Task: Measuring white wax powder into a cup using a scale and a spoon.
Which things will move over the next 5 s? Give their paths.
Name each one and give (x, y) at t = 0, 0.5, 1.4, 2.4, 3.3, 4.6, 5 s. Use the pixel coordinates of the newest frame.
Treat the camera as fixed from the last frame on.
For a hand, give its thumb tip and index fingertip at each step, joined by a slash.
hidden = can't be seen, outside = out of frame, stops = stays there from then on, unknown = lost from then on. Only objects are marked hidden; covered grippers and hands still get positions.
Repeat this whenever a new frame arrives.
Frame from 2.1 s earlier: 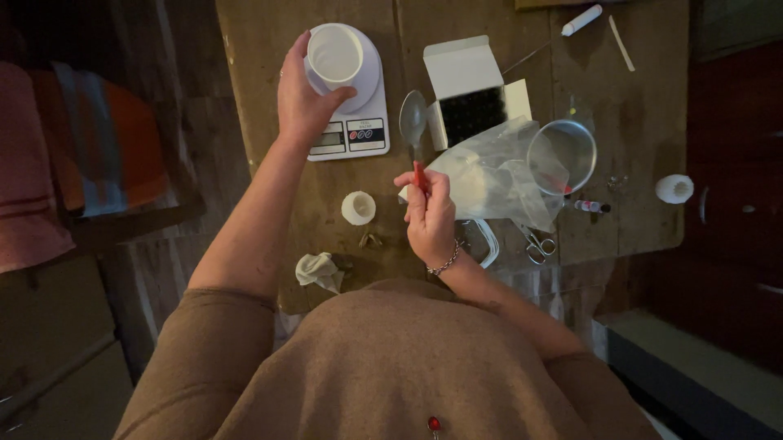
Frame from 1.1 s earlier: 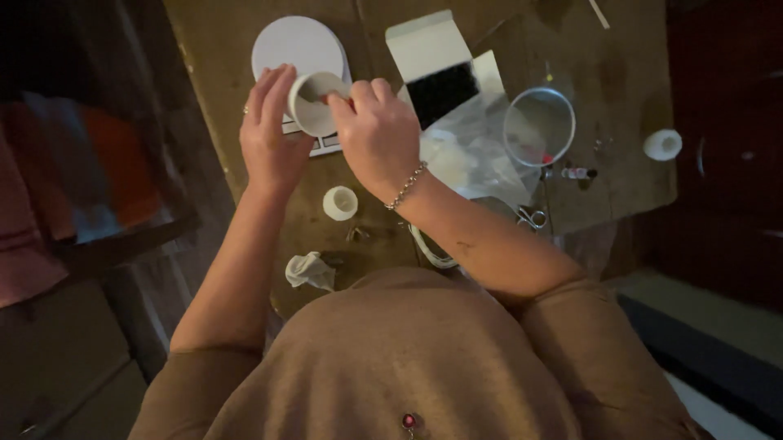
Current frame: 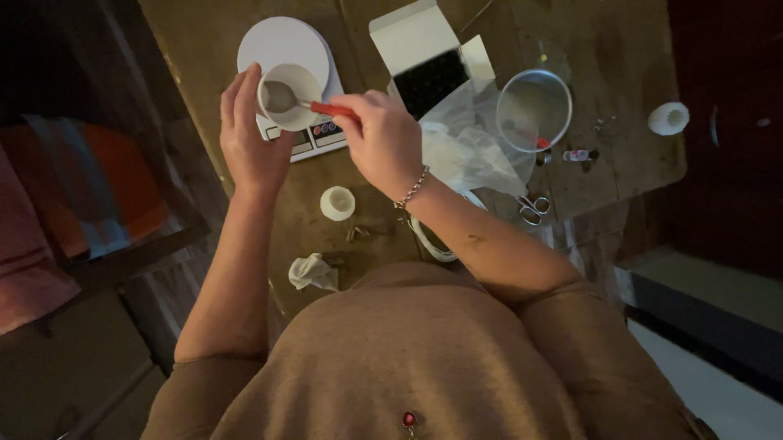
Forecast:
white plastic cup: (290, 97) (266, 85) (263, 62) (290, 62) (293, 60) (292, 66) (302, 77)
large red-handled spoon: (311, 105) (321, 100) (336, 82) (348, 76) (348, 72) (348, 75) (352, 85)
left hand: (295, 117)/(255, 68) (300, 108)/(246, 69) (303, 88)/(251, 51) (318, 89)/(270, 49) (315, 96)/(249, 39) (317, 99)/(264, 44) (303, 99)/(271, 47)
right hand: (338, 117)/(335, 102) (355, 115)/(352, 99) (370, 103)/(369, 82) (385, 100)/(384, 77) (387, 97)/(385, 74) (380, 96)/(381, 76) (387, 105)/(387, 86)

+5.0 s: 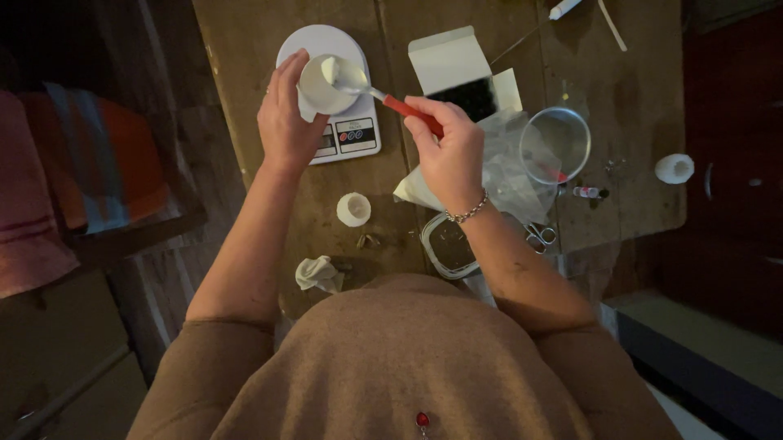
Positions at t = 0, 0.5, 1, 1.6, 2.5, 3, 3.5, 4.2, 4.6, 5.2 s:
white plastic cup: (328, 84) (313, 79) (277, 55) (467, 64) (559, 92) (563, 91) (597, 77) (387, 191) (382, 169) (389, 174)
large red-handled spoon: (379, 95) (379, 97) (394, 93) (628, 182) (717, 225) (712, 217) (682, 209) (553, 168) (488, 166) (502, 180)
left hand: (325, 105)/(302, 53) (322, 99)/(291, 55) (312, 85)/(256, 42) (469, 108)/(452, 27) (566, 124)/(568, 118) (569, 117)/(584, 107) (575, 127)/(608, 38) (406, 217)/(368, 172) (399, 185)/(356, 136) (397, 192)/(381, 149)
right hand: (410, 117)/(412, 100) (410, 119)/(411, 102) (430, 125)/(433, 102) (654, 223)/(666, 203) (740, 263)/(750, 247) (734, 251)/(746, 235) (708, 240)/(714, 222) (593, 186)/(581, 169) (496, 162)/(510, 157) (615, 207)/(619, 189)

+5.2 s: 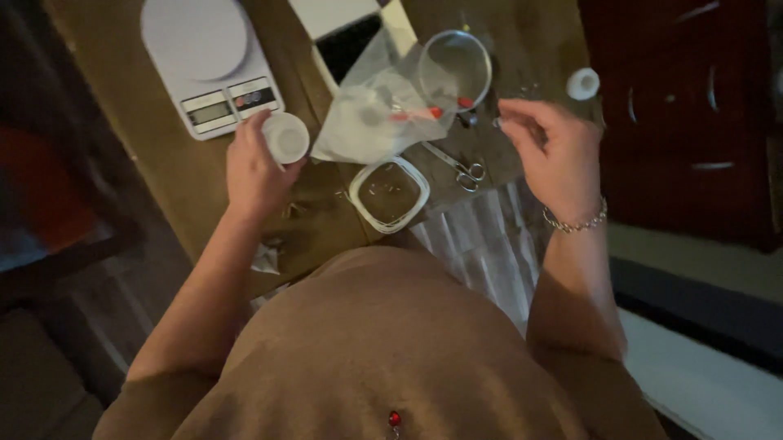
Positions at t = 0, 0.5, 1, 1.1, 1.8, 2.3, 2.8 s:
small metal pot: (455, 71) (455, 71) (455, 71) (455, 71) (477, 78) (490, 107) (496, 110)
left hand: (300, 158)/(264, 110) (314, 169)/(266, 107) (443, 205)/(432, 188) (459, 193)/(445, 175) (482, 140)/(484, 150) (475, 172)/(474, 183) (472, 177)/(469, 190)
right hand: (507, 124)/(508, 105) (493, 163)/(489, 158) (500, 195)/(500, 192) (501, 196)/(499, 191) (540, 200)/(539, 190) outside outside

